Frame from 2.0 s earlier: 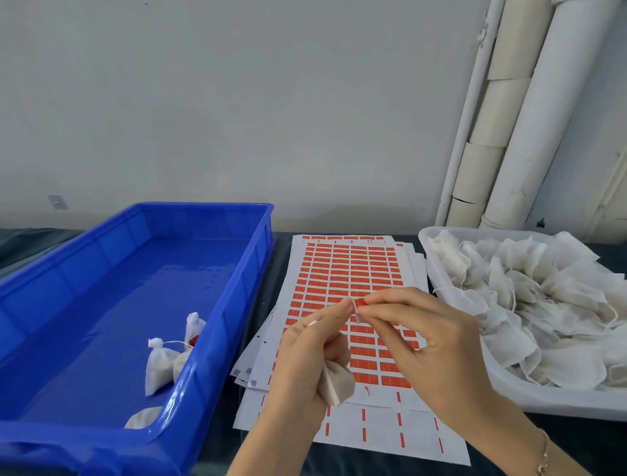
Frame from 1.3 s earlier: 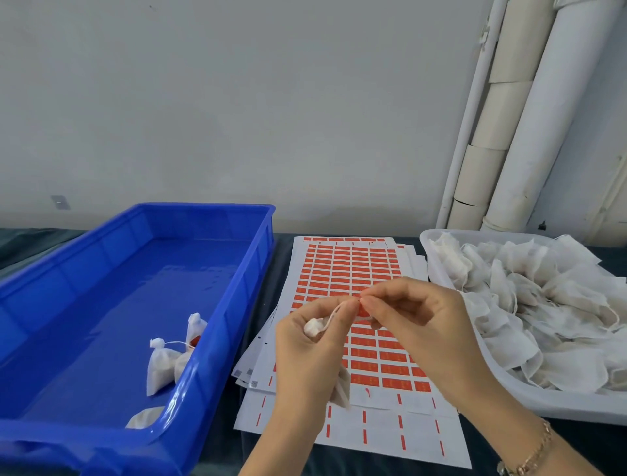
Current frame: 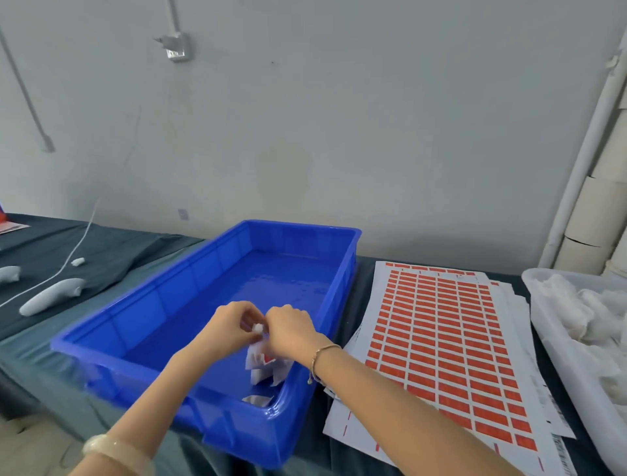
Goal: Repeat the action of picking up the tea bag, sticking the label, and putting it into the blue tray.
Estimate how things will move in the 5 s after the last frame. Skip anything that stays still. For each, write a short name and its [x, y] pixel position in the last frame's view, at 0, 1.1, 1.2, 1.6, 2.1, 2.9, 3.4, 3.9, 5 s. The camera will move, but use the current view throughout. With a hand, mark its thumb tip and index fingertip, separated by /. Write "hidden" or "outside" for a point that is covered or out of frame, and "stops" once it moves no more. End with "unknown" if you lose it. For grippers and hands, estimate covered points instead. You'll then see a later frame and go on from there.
white tea bag: [261, 353] hidden hidden hidden [275, 384] stops
white tea bag: hidden hidden hidden [605, 323] [508, 342] [480, 376] [472, 358] [460, 351] [464, 365]
left hand: [260, 329]/[264, 326] [592, 347]/[589, 339] [596, 336]/[585, 337] [606, 282]/[619, 288] [523, 307]/[512, 308] [487, 326]/[495, 333] [491, 333]/[487, 340] [475, 357]/[476, 336] [462, 338]/[471, 344]
right hand: [269, 339]/[273, 333] [596, 355]/[611, 371] [603, 342]/[602, 354] [619, 294]/[609, 290] [544, 291]/[519, 283] [504, 302]/[502, 296] [517, 291]/[518, 291] [476, 368]/[476, 370] [471, 346]/[477, 343]

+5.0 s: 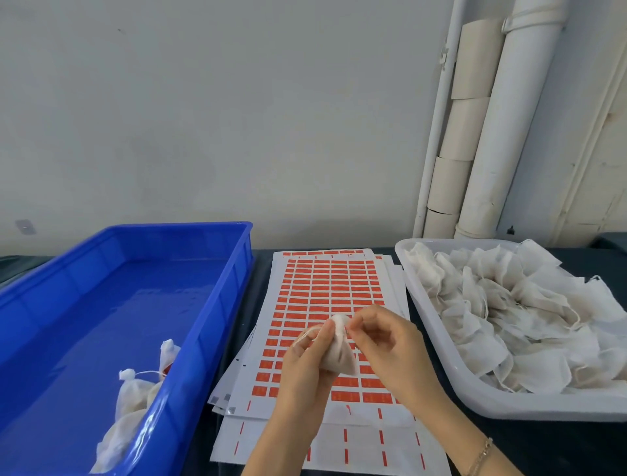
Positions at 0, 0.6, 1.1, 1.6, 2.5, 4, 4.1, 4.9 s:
white tea bag: [338, 348] [343, 352] [352, 361] [356, 361] [347, 362] [355, 393] [358, 394] [351, 405]
left hand: [335, 322]/[346, 325] [344, 322]/[356, 329] [361, 328]/[349, 334] [359, 328]/[362, 326] [348, 331]/[348, 336] [368, 383]/[367, 385] [372, 385]/[368, 381] [373, 391]/[378, 383]
right hand: [343, 328]/[346, 324] [346, 339]/[341, 324] [359, 342]/[356, 338] [364, 339]/[361, 328] [354, 344]/[355, 330] [395, 398]/[393, 366] [394, 407]/[405, 368] [394, 414]/[389, 385]

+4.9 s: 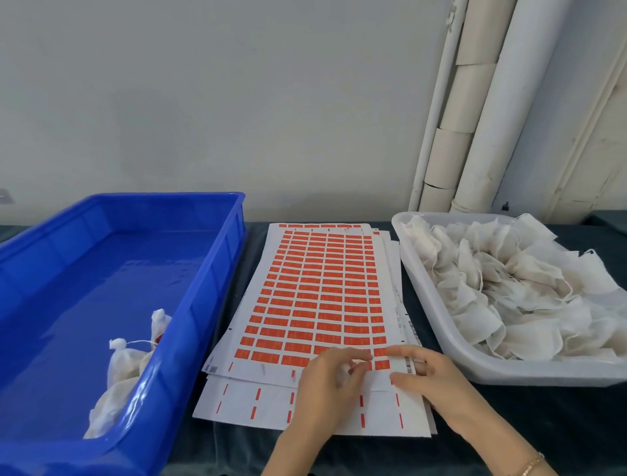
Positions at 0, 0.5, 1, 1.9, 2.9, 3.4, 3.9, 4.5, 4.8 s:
white tea bag: [346, 373] [361, 373] hidden hidden [323, 348] [321, 347] [309, 381] [297, 339] [302, 331]
small red label: [382, 364] [382, 364] [380, 355] [378, 356] [351, 332] [356, 340] [371, 334] [389, 299] [367, 303]
left hand: [368, 359]/[373, 352] [393, 362]/[388, 344] [390, 366]/[386, 344] [387, 372]/[387, 358] [346, 328]/[347, 328] [353, 329]/[356, 331] [327, 306]/[344, 309] [341, 320]/[339, 321] [356, 326]/[355, 323]
right hand: [388, 381]/[384, 353] [383, 375]/[384, 349] [389, 368]/[381, 352] [391, 366]/[389, 348] [394, 371]/[410, 355] [360, 346]/[367, 315] [364, 331]/[367, 320] [390, 293]/[387, 284] [363, 291]/[363, 283]

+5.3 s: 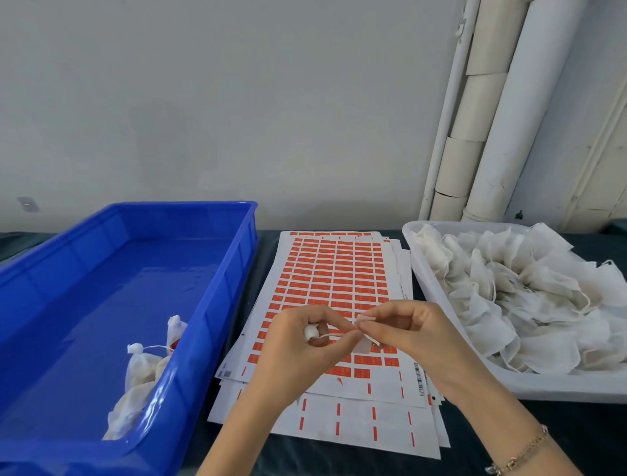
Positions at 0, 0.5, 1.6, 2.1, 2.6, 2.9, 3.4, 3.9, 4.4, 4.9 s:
white tea bag: [312, 336] [311, 341] [303, 391] [303, 391] [305, 392] [307, 391] [308, 392] [289, 368] [126, 325] [140, 331]
small red label: [363, 335] [363, 338] [361, 329] [356, 331] [355, 333] [354, 332] [350, 333] [330, 307] [122, 336] [139, 341]
left hand: [363, 329]/[357, 328] [362, 330]/[360, 331] [355, 323]/[355, 328] [351, 324]/[350, 332] [345, 322]/[353, 341] [344, 324]/[335, 353] [354, 321]/[352, 328] [286, 333]/[300, 324] [131, 303]/[129, 297] [171, 310]/[192, 296]
right hand: [357, 322]/[358, 314] [356, 325]/[355, 314] [361, 328]/[354, 317] [358, 327]/[356, 318] [362, 333]/[350, 317] [365, 335]/[354, 321] [357, 323]/[355, 316] [332, 300]/[333, 296] [122, 318]/[127, 315] [178, 299]/[158, 283]

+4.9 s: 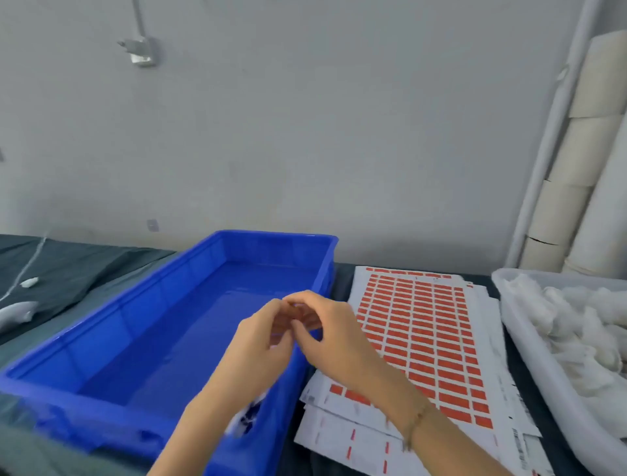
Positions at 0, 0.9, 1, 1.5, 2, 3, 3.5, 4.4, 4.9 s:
white tea bag: [254, 345] [265, 358] stops
white tea bag: hidden hidden [589, 372] [582, 332] [512, 387] [455, 401] [447, 415] [429, 377] [428, 382]
small red label: [253, 353] [269, 364] stops
left hand: [286, 328]/[305, 319] [607, 377]/[610, 360] [599, 377]/[604, 362] [588, 346]/[534, 300] [540, 354]/[527, 337] [466, 361]/[467, 362] [461, 369]/[466, 380] [443, 381]/[445, 360] [426, 356]/[443, 352]
right hand: [293, 320]/[279, 304] [592, 367]/[602, 372] [614, 360]/[608, 373] [604, 313]/[601, 297] [507, 325]/[500, 315] [457, 350]/[454, 339] [465, 320]/[466, 318] [442, 386]/[436, 391] [436, 360]/[437, 359]

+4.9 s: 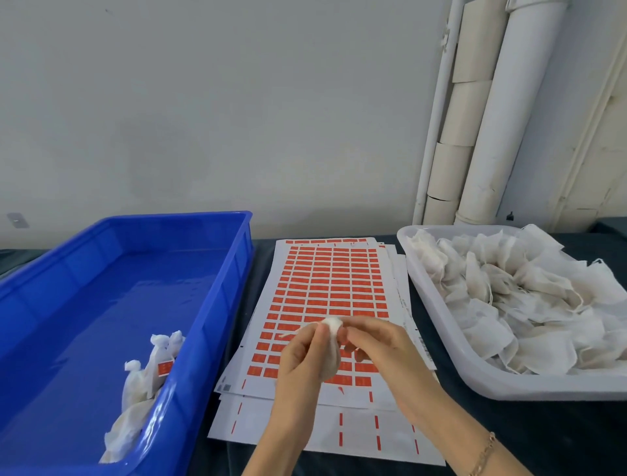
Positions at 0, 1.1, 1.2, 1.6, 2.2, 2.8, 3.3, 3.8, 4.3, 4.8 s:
white tea bag: [330, 348] [340, 359] [340, 359] [344, 361] [344, 361] [345, 379] [328, 363] [332, 383] [338, 394] [333, 396]
left hand: [326, 323]/[343, 316] [344, 337]/[352, 335] [343, 337]/[350, 336] [347, 339]/[344, 331] [353, 339]/[357, 332] [340, 328]/[353, 327] [349, 340]/[349, 347] [336, 366]/[348, 351] [379, 393]/[362, 359] [363, 381]/[361, 366]
right hand: [339, 324]/[338, 324] [345, 347]/[340, 333] [350, 343]/[343, 341] [349, 350]/[345, 334] [352, 355]/[351, 334] [358, 322]/[361, 320] [360, 333]/[361, 329] [409, 381]/[411, 358] [405, 371]/[413, 353] [365, 386]/[365, 360]

